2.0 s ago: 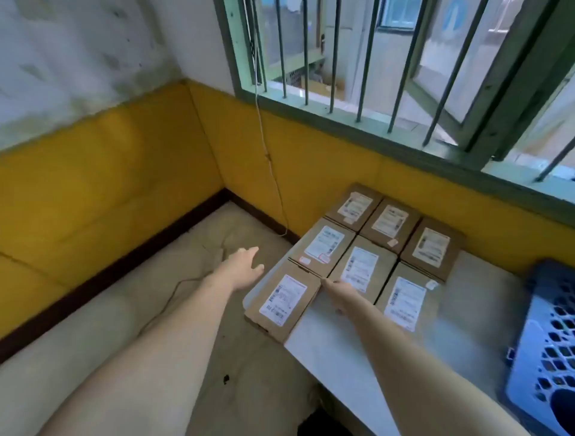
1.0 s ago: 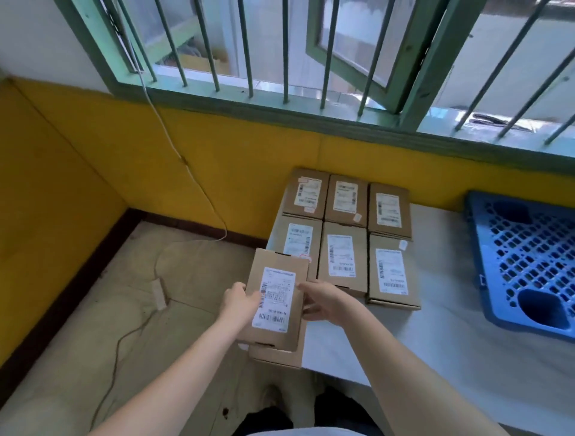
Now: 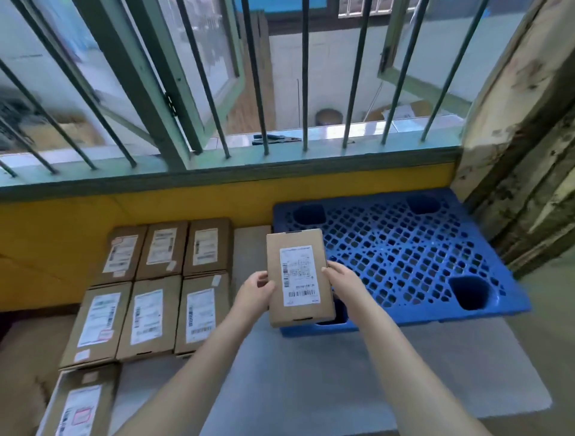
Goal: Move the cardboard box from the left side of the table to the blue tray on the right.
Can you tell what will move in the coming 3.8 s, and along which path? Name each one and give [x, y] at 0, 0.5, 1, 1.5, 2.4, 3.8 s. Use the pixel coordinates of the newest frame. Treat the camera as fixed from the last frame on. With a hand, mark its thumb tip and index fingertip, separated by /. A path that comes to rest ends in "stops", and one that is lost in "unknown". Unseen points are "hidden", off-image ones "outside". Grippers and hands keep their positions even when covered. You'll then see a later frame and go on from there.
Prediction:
cardboard box with white label: [299, 277] [309, 288] [307, 290] [290, 288] stops
cardboard box with red-stamped label: [79, 409] [79, 409] [79, 409] [79, 409] [64, 427] [328, 321]
left hand: [274, 282]/[272, 272] [293, 289]/[288, 286] [281, 289]/[262, 277] [126, 360]/[115, 352] outside/[45, 426] [300, 371]/[289, 338]
right hand: [326, 269]/[320, 264] [333, 279]/[329, 278] [328, 273]/[331, 270] [172, 328]/[186, 305] [70, 410]/[90, 403] [360, 323]/[363, 294]

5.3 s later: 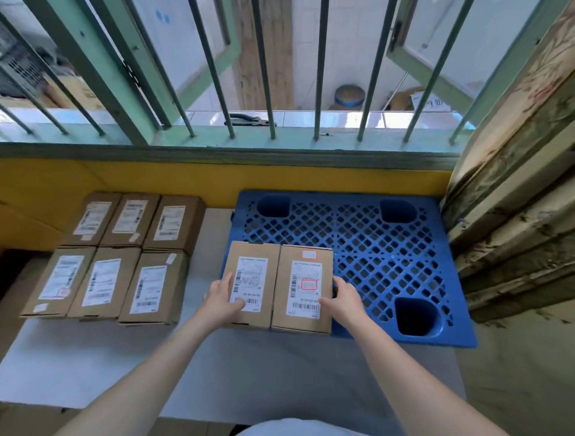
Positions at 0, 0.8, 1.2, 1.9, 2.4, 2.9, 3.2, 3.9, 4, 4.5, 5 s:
cardboard box with label and corner sticker: [151, 288] [151, 288] [151, 288] [151, 288] [150, 282] [213, 257] [301, 259] [359, 291] stops
left hand: [244, 302]/[235, 276] [125, 297]/[114, 283] [99, 295]/[103, 287] [113, 306]/[121, 300] [104, 296]/[117, 297] [172, 278]/[175, 267] [265, 279]/[267, 264] [293, 317]/[292, 282] [292, 320]/[291, 281] [291, 321]/[291, 282] [235, 268]/[221, 248]
right hand: [319, 297]/[326, 281] [163, 240]/[189, 227] [149, 274]/[177, 266] [154, 295]/[163, 292] [159, 299]/[168, 288] [229, 278]/[233, 262] [321, 280]/[330, 264] [390, 308]/[394, 293] [389, 305]/[393, 293] [384, 313]/[393, 300] [290, 232]/[311, 219]

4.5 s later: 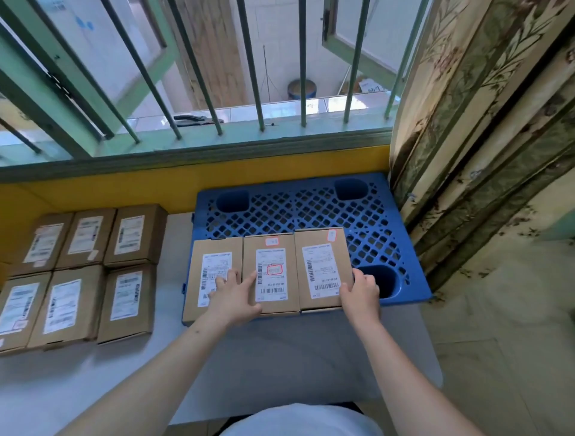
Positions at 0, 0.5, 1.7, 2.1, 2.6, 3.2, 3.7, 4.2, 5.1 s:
cardboard box with white label: [127, 299] [127, 299] [128, 301] [113, 292] [210, 268] [397, 269] [398, 248] [381, 258] [379, 258]
left hand: [260, 305]/[256, 269] [194, 262]/[180, 247] [89, 349]/[94, 345] [77, 329]/[86, 330] [164, 309]/[168, 292] [368, 311]/[364, 296] [378, 279]/[385, 273] [365, 283]/[364, 285] [246, 263]/[227, 251]
right hand: [347, 282]/[354, 270] [245, 220]/[265, 205] [130, 300]/[155, 292] [130, 289]/[133, 289] [232, 284]/[242, 270] [426, 306]/[438, 281] [427, 271]/[429, 251] [406, 276]/[400, 258] [277, 222]/[288, 203]

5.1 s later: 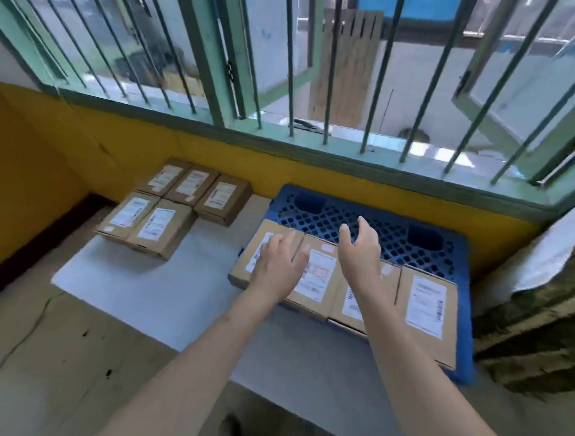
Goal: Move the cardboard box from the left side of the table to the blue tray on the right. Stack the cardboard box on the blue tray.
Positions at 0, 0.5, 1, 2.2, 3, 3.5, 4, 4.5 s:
cardboard box with white label: [159, 225] [159, 225] [163, 226] [250, 200] [299, 201] stops
left hand: [305, 243]/[293, 229] [108, 234]/[111, 230] [123, 227]/[122, 227] [209, 201]/[215, 197] [269, 205]/[274, 200] [274, 208]/[275, 196] [273, 216]/[274, 200] [167, 192]/[164, 186]
right hand: [345, 223]/[361, 215] [147, 196]/[171, 187] [166, 213]/[181, 214] [248, 197]/[263, 199] [302, 218]/[313, 205] [299, 216]/[317, 205] [298, 219]/[314, 210] [201, 180]/[218, 174]

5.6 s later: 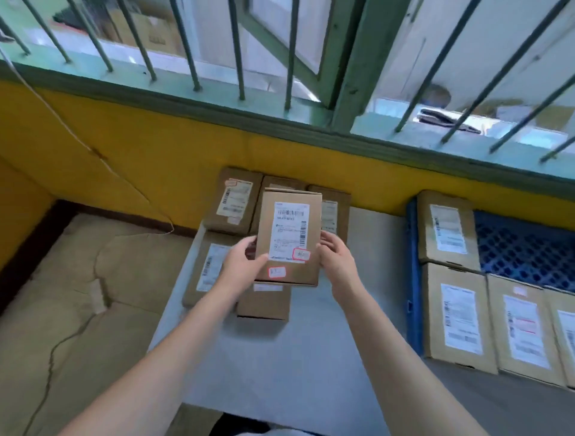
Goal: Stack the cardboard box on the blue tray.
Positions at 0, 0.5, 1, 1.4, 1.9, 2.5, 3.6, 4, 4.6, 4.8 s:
cardboard box with label and two red stickers: [288, 237] [515, 243] [524, 239] [507, 242] stops
cardboard box with scribbled label: [265, 298] [265, 298] [265, 298] [265, 298] [265, 298] [270, 277] [285, 280] [347, 297] outside outside
left hand: [269, 253]/[261, 237] [500, 254]/[486, 243] [536, 270]/[521, 252] [509, 273]/[493, 255] [419, 258]/[400, 247] [256, 303]/[243, 290] [275, 316]/[268, 306] [340, 332]/[333, 326] outside outside
right hand: [316, 247]/[316, 233] [565, 261]/[560, 245] [560, 250]/[551, 249] [537, 258]/[540, 259] [465, 229]/[466, 219] [289, 288]/[294, 281] [311, 306]/[310, 285] [384, 327]/[379, 306] outside outside

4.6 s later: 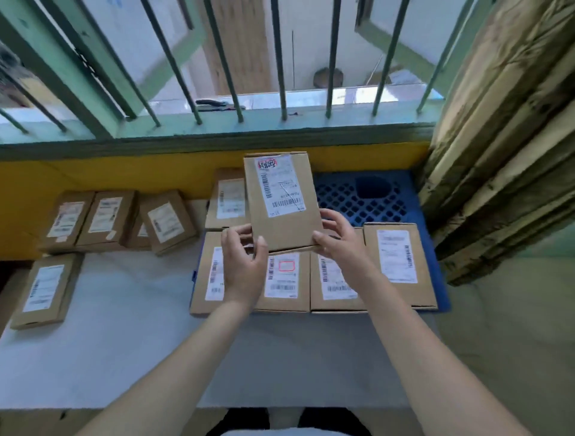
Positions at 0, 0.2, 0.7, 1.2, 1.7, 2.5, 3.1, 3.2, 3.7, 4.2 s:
cardboard box with scribbled label: [282, 200] [334, 195] [344, 191] [333, 191] stops
cardboard box with white label: [44, 289] [44, 289] [44, 289] [44, 289] [44, 289] [44, 289] [51, 294] [50, 295] [104, 269] [324, 238]
left hand: [259, 236]/[253, 230] [322, 226]/[308, 213] [337, 213]/[325, 196] [321, 223]/[316, 211] [304, 209]/[296, 199] [35, 294]/[38, 288] [12, 318]/[18, 318] [4, 321]/[11, 320] [40, 314]/[45, 299] [290, 286]/[285, 270]
right hand: [314, 234]/[316, 214] [360, 226]/[364, 207] [363, 218]/[369, 197] [357, 216]/[356, 193] [325, 206]/[333, 193] [64, 251]/[87, 241] [35, 306]/[66, 289] [35, 308]/[57, 294] [99, 258]/[114, 240] [353, 274]/[361, 247]

